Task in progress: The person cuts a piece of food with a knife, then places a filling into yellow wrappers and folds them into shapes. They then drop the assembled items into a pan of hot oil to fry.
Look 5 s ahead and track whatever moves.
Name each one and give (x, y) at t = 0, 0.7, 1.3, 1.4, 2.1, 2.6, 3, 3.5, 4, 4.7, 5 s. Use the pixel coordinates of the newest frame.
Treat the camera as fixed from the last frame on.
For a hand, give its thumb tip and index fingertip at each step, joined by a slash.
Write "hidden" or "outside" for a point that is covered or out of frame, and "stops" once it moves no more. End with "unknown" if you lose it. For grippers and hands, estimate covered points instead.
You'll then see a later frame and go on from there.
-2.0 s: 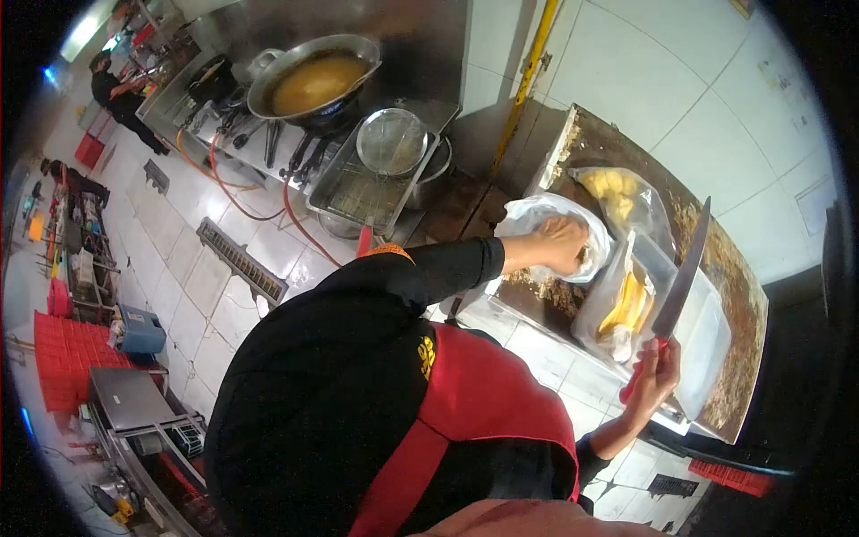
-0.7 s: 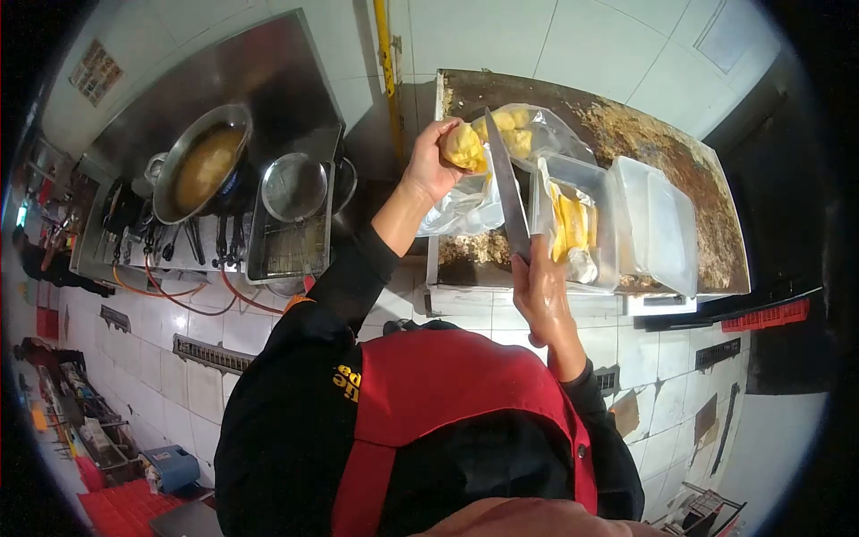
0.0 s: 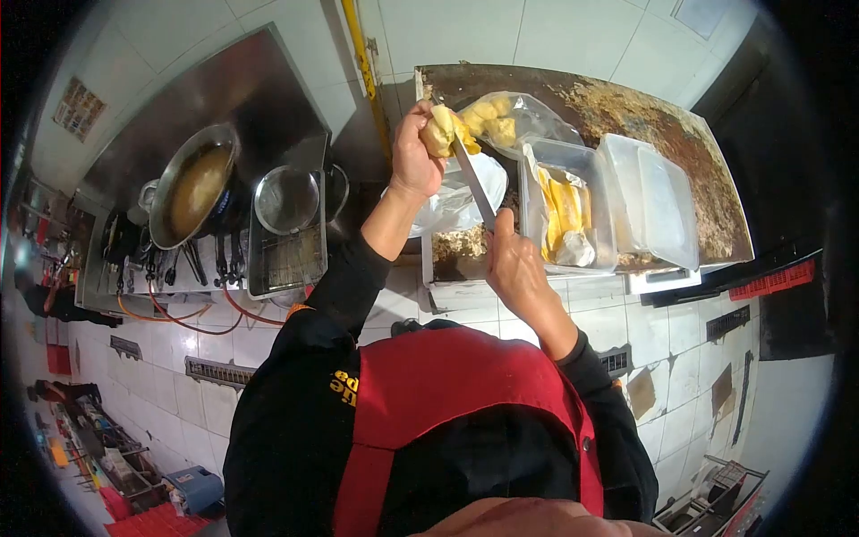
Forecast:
red-handled knife: (482, 201) (469, 168) (479, 205) (476, 204) (461, 176) (488, 177) (533, 207) (662, 190) stops
yellow food chunk: (446, 132) (448, 133) (422, 138) (422, 136) (434, 136) (462, 149) (494, 178) (493, 167) (495, 167) (542, 201) (551, 205)
yellow wrapper sheet: hidden hidden hidden hidden hidden hidden hidden (582, 209) (567, 226) (599, 196) (613, 192)
left hand: (424, 118)/(435, 114) (397, 103)/(452, 106) (398, 120)/(429, 115) (398, 116)/(428, 111) (409, 120)/(437, 108) (437, 125)/(467, 114) (508, 190)/(515, 164) (494, 159)/(503, 145) (497, 155)/(506, 146) (541, 207)/(566, 179) (554, 212)/(578, 181)
right hand: (488, 237)/(502, 231) (486, 209)/(495, 200) (499, 248)/(511, 241) (497, 253)/(505, 245) (473, 221)/(485, 214) (503, 219)/(516, 209) (552, 244)/(559, 231) (662, 201)/(667, 194) (546, 197)/(550, 187) (585, 182)/(575, 177) (575, 190)/(577, 180)

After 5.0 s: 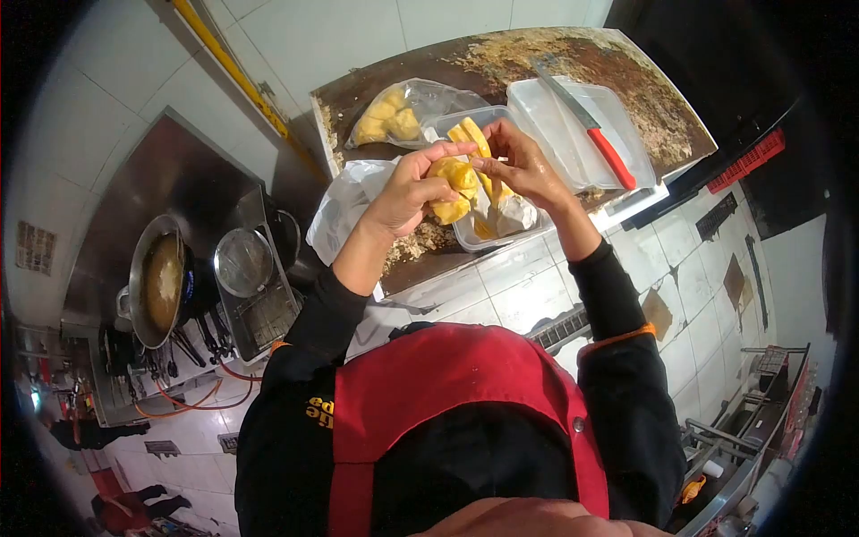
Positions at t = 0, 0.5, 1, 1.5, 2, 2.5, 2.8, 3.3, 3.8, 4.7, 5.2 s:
yellow food chunk: (451, 188) (442, 193) (443, 194) (436, 188) (421, 179) (394, 176) (412, 196) (410, 198) (395, 173) stops
yellow wrapper sheet: (483, 158) (484, 181) (492, 176) (471, 160) (440, 183) (447, 165) (316, 184) (331, 196) (323, 192) (318, 168) (338, 157)
left hand: (454, 195)/(474, 150) (444, 203)/(468, 154) (444, 203)/(467, 157) (430, 198)/(459, 143) (421, 187)/(448, 134) (388, 173)/(409, 157) (405, 174)/(417, 164) (393, 186)/(412, 170) (378, 166)/(397, 149) (375, 158)/(393, 141) (378, 162)/(403, 134)
right hand: (479, 159)/(479, 148) (494, 154)/(482, 161) (491, 165)/(497, 168) (503, 171)/(508, 150) (473, 164)/(455, 150) (466, 135)/(461, 142) (387, 154)/(369, 139) (403, 173)/(356, 124) (400, 171)/(393, 109) (400, 161)/(404, 141) (399, 170)/(398, 134)

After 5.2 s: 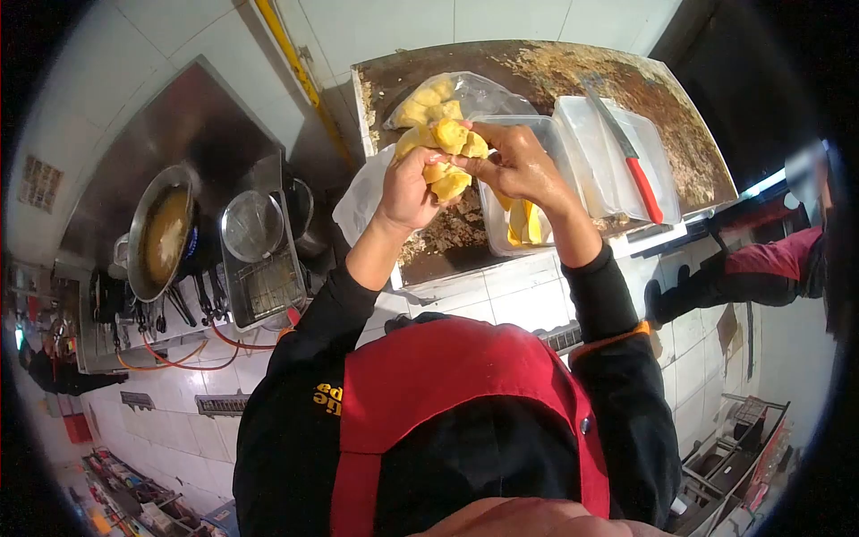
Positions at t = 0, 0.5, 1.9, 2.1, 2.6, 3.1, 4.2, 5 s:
yellow food chunk: (450, 161) (464, 192) (457, 198) (466, 200) (454, 160) (454, 158) (461, 217) (274, 386)
yellow wrapper sheet: (427, 140) (447, 202) (433, 164) (433, 158) (418, 155) (413, 158) (411, 222) (240, 379)
left hand: (435, 150)/(465, 127) (454, 129)/(487, 134) (459, 173)/(471, 166) (453, 164)/(465, 161) (440, 151)/(453, 134) (436, 152)/(438, 126) (466, 230)/(464, 190) (270, 385)/(270, 352)
right hand: (456, 164)/(459, 126) (488, 189)/(477, 160) (474, 170)/(468, 161) (477, 172)/(466, 161) (481, 173)/(489, 162) (476, 185)/(474, 156) (476, 212)/(497, 201) (262, 351)/(237, 333)

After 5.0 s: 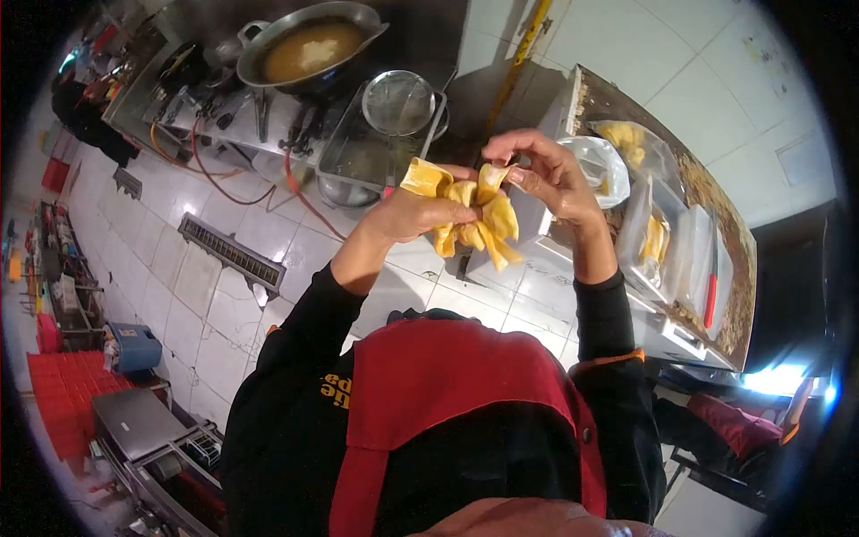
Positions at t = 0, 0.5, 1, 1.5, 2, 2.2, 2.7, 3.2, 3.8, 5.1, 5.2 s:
yellow food chunk: (472, 215) (400, 228) (376, 213) (347, 203) (291, 204) (295, 181) (326, 47) (341, 44) hidden hidden hidden
yellow wrapper sheet: (436, 183) (367, 203) (338, 204) (319, 198) (269, 199) (275, 178) (309, 50) (340, 50) hidden hidden hidden
left hand: (474, 210)/(491, 186) (399, 231)/(401, 190) (369, 224)/(366, 190) (334, 198)/(341, 174) (277, 194)/(285, 175) (284, 174)/(290, 158) (262, 118)/(267, 114) (260, 167)/(273, 165) (280, 177)/(298, 170) (597, 189)/(598, 168) (600, 190)/(600, 164)
right hand: (510, 176)/(504, 144) (407, 165)/(417, 165) (378, 153)/(387, 150) (345, 194)/(350, 180) (293, 195)/(298, 187) (292, 174)/(299, 163) (321, 43)/(332, 31) (345, 29)/(351, 23) outside (600, 195)/(593, 179) (610, 199)/(601, 179)

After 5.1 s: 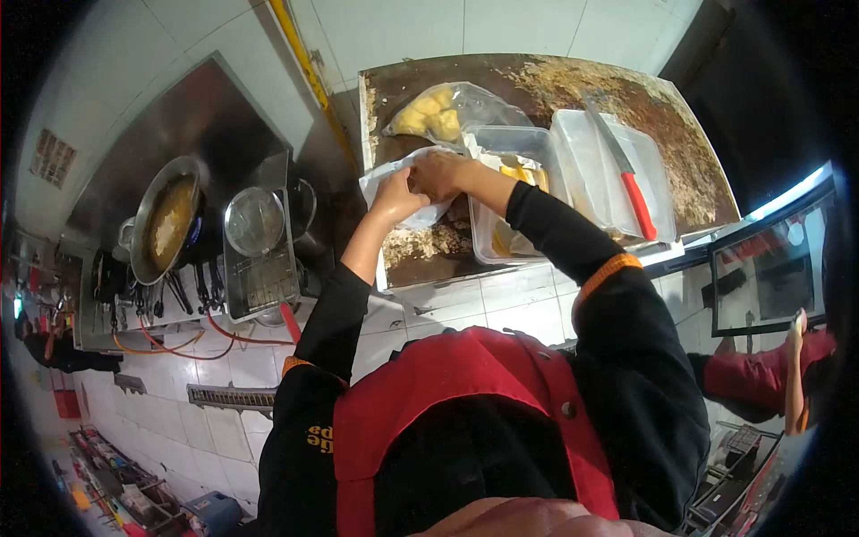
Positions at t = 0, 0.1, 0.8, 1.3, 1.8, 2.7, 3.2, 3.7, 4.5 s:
red-handled knife: (623, 162) (623, 162) (623, 162) (623, 162) (625, 165) (591, 124) (464, 143) (428, 182) (374, 187)
white plastic bag: (409, 191) (412, 192) (406, 184) (407, 182) (427, 157) stops
yellow food chunk: hidden hidden (361, 187) (346, 178) (409, 162) (392, 145) (423, 171) (360, 173) (345, 182)
left hand: (419, 196)/(412, 171) (422, 195)/(411, 166) (360, 177)/(355, 167) (329, 161)/(347, 154) (411, 147)/(397, 140) (367, 125)/(391, 125) (389, 152)/(415, 137) (331, 166)/(358, 147) (311, 180)/(341, 157)
right hand: (429, 197)/(416, 185) (435, 197)/(417, 182) (432, 161)/(434, 158) (449, 141)/(431, 136) (602, 165)/(614, 141) (593, 151)/(594, 158) (439, 175)/(445, 163) (443, 215)/(444, 196) (398, 234)/(403, 220)

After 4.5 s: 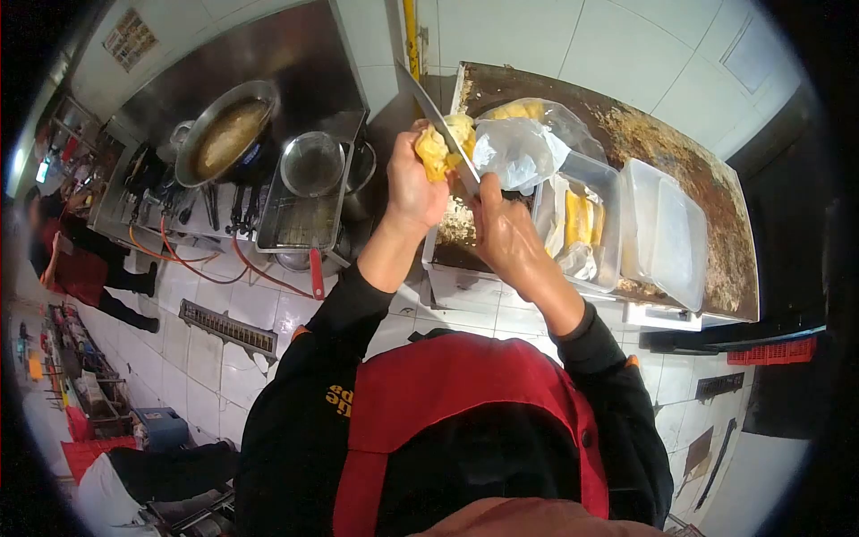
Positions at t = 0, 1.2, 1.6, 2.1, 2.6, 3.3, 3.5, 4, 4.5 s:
red-handled knife: (463, 161) (451, 143) (480, 160) (486, 202) (465, 189) (486, 164) (522, 197) (675, 216) (673, 221)
yellow food chunk: (443, 145) (439, 148) (450, 157) (434, 141) (427, 142) (480, 161) (501, 213) (490, 179) (503, 187)
left hand: (411, 132)/(447, 122) (412, 141)/(444, 125) (404, 125)/(458, 131) (403, 116)/(423, 111) (404, 123)/(427, 111) (456, 133)/(488, 141) (508, 185)/(516, 184) (486, 177)/(502, 169) (498, 190)/(518, 178)
right hand: (475, 208)/(486, 196) (470, 183)/(478, 170) (503, 196)/(514, 182) (503, 249)/(512, 227) (483, 237)/(492, 202) (501, 205)/(516, 194) (548, 234)/(562, 219) (671, 221)/(686, 219) (559, 222)/(563, 214)

